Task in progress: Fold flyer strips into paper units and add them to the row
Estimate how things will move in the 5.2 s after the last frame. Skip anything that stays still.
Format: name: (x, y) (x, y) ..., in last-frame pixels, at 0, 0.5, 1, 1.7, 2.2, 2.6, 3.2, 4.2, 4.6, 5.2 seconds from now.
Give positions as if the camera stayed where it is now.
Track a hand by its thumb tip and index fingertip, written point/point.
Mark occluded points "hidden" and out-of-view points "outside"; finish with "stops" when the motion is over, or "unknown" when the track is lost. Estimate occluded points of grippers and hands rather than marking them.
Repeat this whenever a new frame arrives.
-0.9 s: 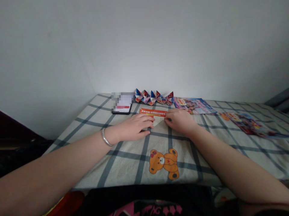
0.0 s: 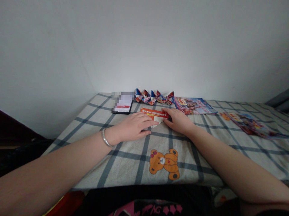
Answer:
partly folded colorful paper flyer: (154, 117) (154, 117) (155, 117) (155, 121) (153, 122) (153, 123) (151, 121) (155, 124) stops
left hand: (151, 132)/(157, 124) (150, 128)/(154, 123) (147, 126)/(153, 124) (150, 130)/(154, 123) (151, 132)/(153, 131) (152, 133)/(151, 120) (148, 125)/(151, 115) (146, 124)/(154, 123) (146, 122)/(149, 121) (150, 132)/(153, 120)
right hand: (164, 119)/(161, 110) (162, 123)/(158, 111) (165, 121)/(157, 112) (165, 119)/(158, 109) (165, 121)/(158, 111) (163, 121)/(158, 111) (163, 121)/(158, 111) (161, 131)/(155, 121) stops

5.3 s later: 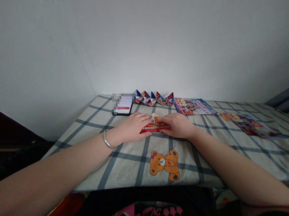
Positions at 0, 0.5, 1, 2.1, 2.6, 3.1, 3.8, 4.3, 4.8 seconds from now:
left hand: (151, 134)/(153, 122) (151, 132)/(155, 124) (150, 129)/(154, 124) (150, 133)/(154, 124) (150, 130)/(153, 125) (150, 124)/(147, 125) (149, 122)/(147, 124) (147, 123)/(149, 120) (148, 130)/(148, 127)
right hand: (160, 131)/(158, 123) (164, 128)/(167, 129) (163, 127)/(162, 126) (164, 127)/(161, 123) (161, 127)/(160, 128) (159, 124)/(160, 123) (158, 121)/(159, 122) (158, 121)/(159, 120) (164, 130)/(158, 128)

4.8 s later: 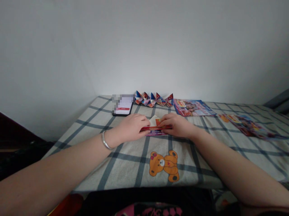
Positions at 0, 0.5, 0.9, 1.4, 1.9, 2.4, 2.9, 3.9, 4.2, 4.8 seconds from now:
left hand: (148, 131)/(148, 128) (150, 132)/(148, 129) (149, 127)/(147, 129) (149, 126)/(146, 126) (146, 123)/(149, 122) (147, 123)/(152, 124) (148, 128)/(155, 127) stops
right hand: (163, 131)/(158, 129) (162, 131)/(159, 131) (163, 129)/(161, 131) (159, 125)/(161, 128) (157, 123)/(159, 123) (157, 122)/(159, 122) (158, 121)/(159, 121) (159, 126)/(156, 125) (161, 124)/(157, 124) (171, 121)/(167, 121)

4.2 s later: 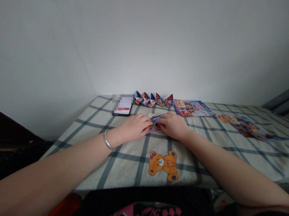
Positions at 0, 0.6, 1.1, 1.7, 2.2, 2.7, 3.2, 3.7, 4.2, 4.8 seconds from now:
left hand: (149, 129)/(152, 126) (149, 129)/(152, 126) (148, 129)/(153, 125) (148, 129)/(153, 126) (150, 130)/(154, 124) (149, 129)/(153, 123) (144, 125)/(141, 128) (145, 125)/(145, 124) (148, 127)/(152, 116) (147, 123)/(154, 117)
right hand: (160, 124)/(157, 124) (170, 121)/(167, 122) (173, 121)/(170, 121) (171, 120)/(168, 121) (172, 116)/(168, 116) (163, 122)/(156, 121) (167, 119)/(166, 120) (167, 118)/(169, 116) (163, 121)/(163, 117) (163, 120)/(161, 114)

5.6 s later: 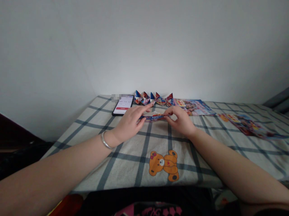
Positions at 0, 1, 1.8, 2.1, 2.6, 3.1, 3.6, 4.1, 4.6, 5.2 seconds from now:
left hand: (144, 118)/(152, 106) (146, 127)/(155, 129) (150, 132)/(157, 131) (149, 133)/(156, 130) (150, 133)/(157, 132) (149, 132)/(157, 129) stops
right hand: (165, 116)/(165, 117) (163, 126)/(161, 128) (162, 128)/(159, 129) (162, 128)/(160, 129) (160, 126)/(159, 126) (158, 125)/(159, 125) (161, 125)/(159, 126) (165, 125)/(161, 128) (170, 124)/(165, 126) (169, 119)/(165, 120)

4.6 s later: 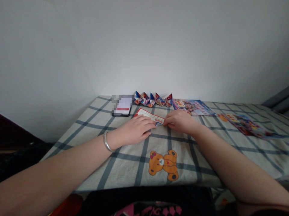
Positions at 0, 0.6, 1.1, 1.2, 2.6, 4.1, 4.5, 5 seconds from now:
partly folded colorful paper flyer: (150, 119) (150, 120) (150, 119) (150, 119) (156, 127) (157, 127) (156, 127) (155, 125)
left hand: (150, 133)/(156, 128) (149, 132)/(157, 128) (148, 133)/(156, 128) (148, 133)/(155, 127) (145, 126)/(148, 129) (151, 135)/(150, 131) (151, 132)/(149, 131) (149, 131)/(148, 130)
right hand: (169, 124)/(165, 127) (169, 119)/(165, 120) (167, 119)/(160, 118) (167, 120)/(159, 119) (166, 119)/(161, 113) (163, 124)/(159, 122) (158, 138)/(157, 128) (161, 131)/(158, 130)

